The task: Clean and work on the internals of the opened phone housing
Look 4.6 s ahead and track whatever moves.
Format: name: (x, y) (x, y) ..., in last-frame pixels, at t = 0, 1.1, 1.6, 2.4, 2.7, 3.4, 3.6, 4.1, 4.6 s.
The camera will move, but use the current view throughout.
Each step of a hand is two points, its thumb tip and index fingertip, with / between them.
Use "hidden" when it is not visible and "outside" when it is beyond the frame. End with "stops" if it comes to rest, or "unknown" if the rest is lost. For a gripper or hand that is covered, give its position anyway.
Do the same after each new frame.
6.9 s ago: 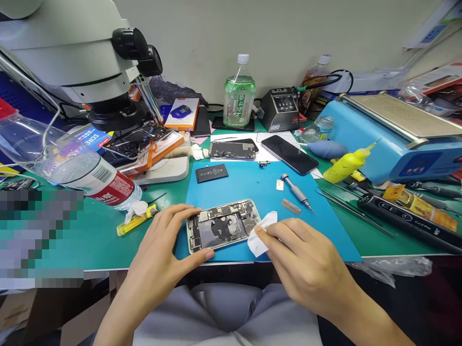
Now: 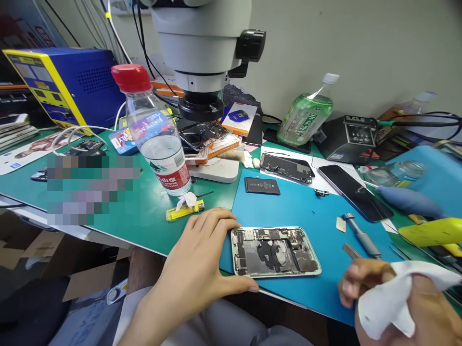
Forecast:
opened phone housing: (274, 252) (291, 275) (291, 275) (255, 253) (262, 254) (256, 255) stops
white cleaning wipe: (397, 299) outside outside (258, 236) (251, 231) stops
left hand: (253, 281)/(240, 229) outside outside (244, 260)/(236, 222) (256, 280)/(238, 223) (256, 277)/(238, 225) (254, 274)/(238, 224) stops
right hand: (394, 276)/(365, 274) outside unknown

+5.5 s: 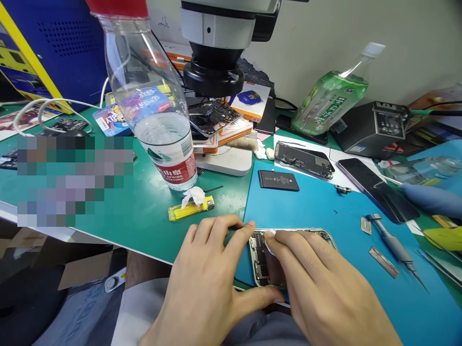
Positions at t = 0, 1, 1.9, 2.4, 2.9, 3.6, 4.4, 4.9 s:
opened phone housing: (279, 263) (282, 263) (278, 264) (283, 257) (300, 257) (295, 248) (298, 253) (302, 257)
white cleaning wipe: (269, 239) (279, 240) (272, 240) (271, 246) (305, 250) (266, 246) stops
left hand: (276, 288)/(256, 227) (275, 286)/(255, 227) (273, 284)/(254, 227) (272, 282)/(256, 226) (279, 288)/(250, 226) (279, 290)/(252, 231) (266, 286)/(251, 233) (264, 280)/(251, 235)
right hand: (282, 255)/(266, 240) (289, 244)/(278, 235) (277, 246)/(264, 238) (285, 254)/(268, 246) (310, 255)/(302, 242) (281, 262)/(261, 245) (277, 255)/(263, 244) (275, 260)/(260, 248)

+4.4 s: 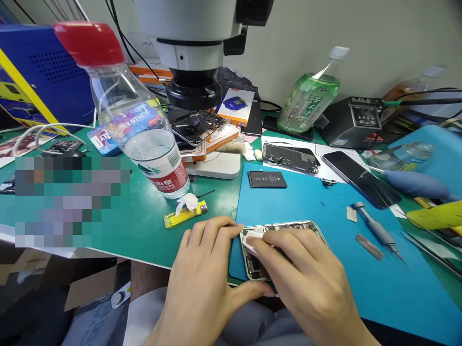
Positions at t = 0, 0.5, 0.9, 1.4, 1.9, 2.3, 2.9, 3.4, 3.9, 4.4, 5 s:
opened phone housing: (285, 245) (288, 247) (290, 247) (289, 245) (286, 246) (279, 252) (272, 254) (273, 251) (276, 239) (278, 249) (280, 250)
white cleaning wipe: (253, 239) (252, 235) (250, 238) (260, 259) (264, 271) (394, 262) (372, 254) (363, 254) (359, 253) (325, 263) (315, 260)
left hand: (262, 280)/(242, 231) (258, 274)/(242, 233) (254, 270)/(242, 232) (250, 270)/(242, 230) (249, 271)/(241, 231) (247, 269)/(242, 232) (273, 290)/(237, 263) (269, 269)/(255, 241) (258, 256)/(269, 217) (256, 263)/(272, 224) (260, 264)/(271, 225)
right hand: (265, 249)/(253, 240) (262, 253)/(250, 244) (266, 253)/(251, 248) (273, 279)/(258, 281) (289, 287)/(276, 298) (442, 269)/(405, 259) (422, 267)/(386, 252) (415, 266)/(379, 256) (413, 266)/(381, 259) (371, 301)/(344, 285) (351, 297)/(320, 272)

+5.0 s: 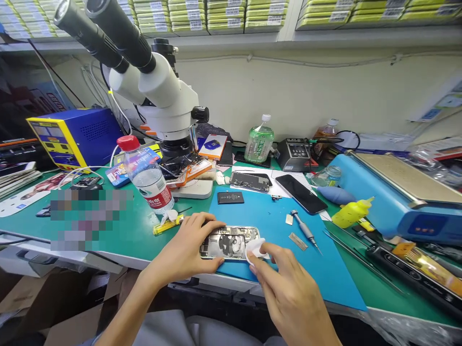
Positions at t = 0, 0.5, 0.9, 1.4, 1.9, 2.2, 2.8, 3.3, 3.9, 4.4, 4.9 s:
white cleaning wipe: (255, 249) (248, 244) (244, 244) (242, 242) (304, 255) stops
yellow squeeze bottle: (351, 213) (351, 213) (351, 213) (351, 213) (351, 213) (351, 213) (349, 214) (316, 254) (287, 274) (282, 268) (327, 256)
right hand: (260, 260)/(246, 249) (253, 256)/(245, 247) (256, 258)/(240, 248) (254, 255)/(239, 248) (304, 245)/(308, 252) (318, 246)/(317, 242) (341, 214)/(360, 203) (305, 255)/(310, 230) (280, 273)/(268, 253) (277, 269)/(265, 248) (319, 256)/(328, 233)

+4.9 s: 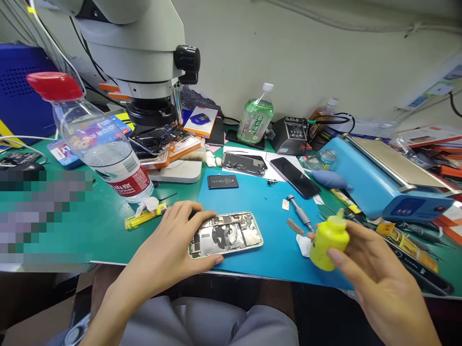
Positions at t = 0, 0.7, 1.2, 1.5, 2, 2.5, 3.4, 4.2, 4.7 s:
white cleaning wipe: (304, 245) (304, 245) (304, 245) (304, 245) (306, 246) (240, 241) (237, 237) (239, 234) (237, 229)
yellow squeeze bottle: (329, 243) (346, 210) (347, 197) stops
right hand: (328, 247)/(334, 221) (346, 214)/(364, 201) (345, 196)/(363, 187) (347, 199)/(383, 183) (310, 253)/(303, 242) (251, 244)/(242, 240) (251, 246)/(236, 232) (249, 254)/(236, 235) (250, 249)/(237, 230)

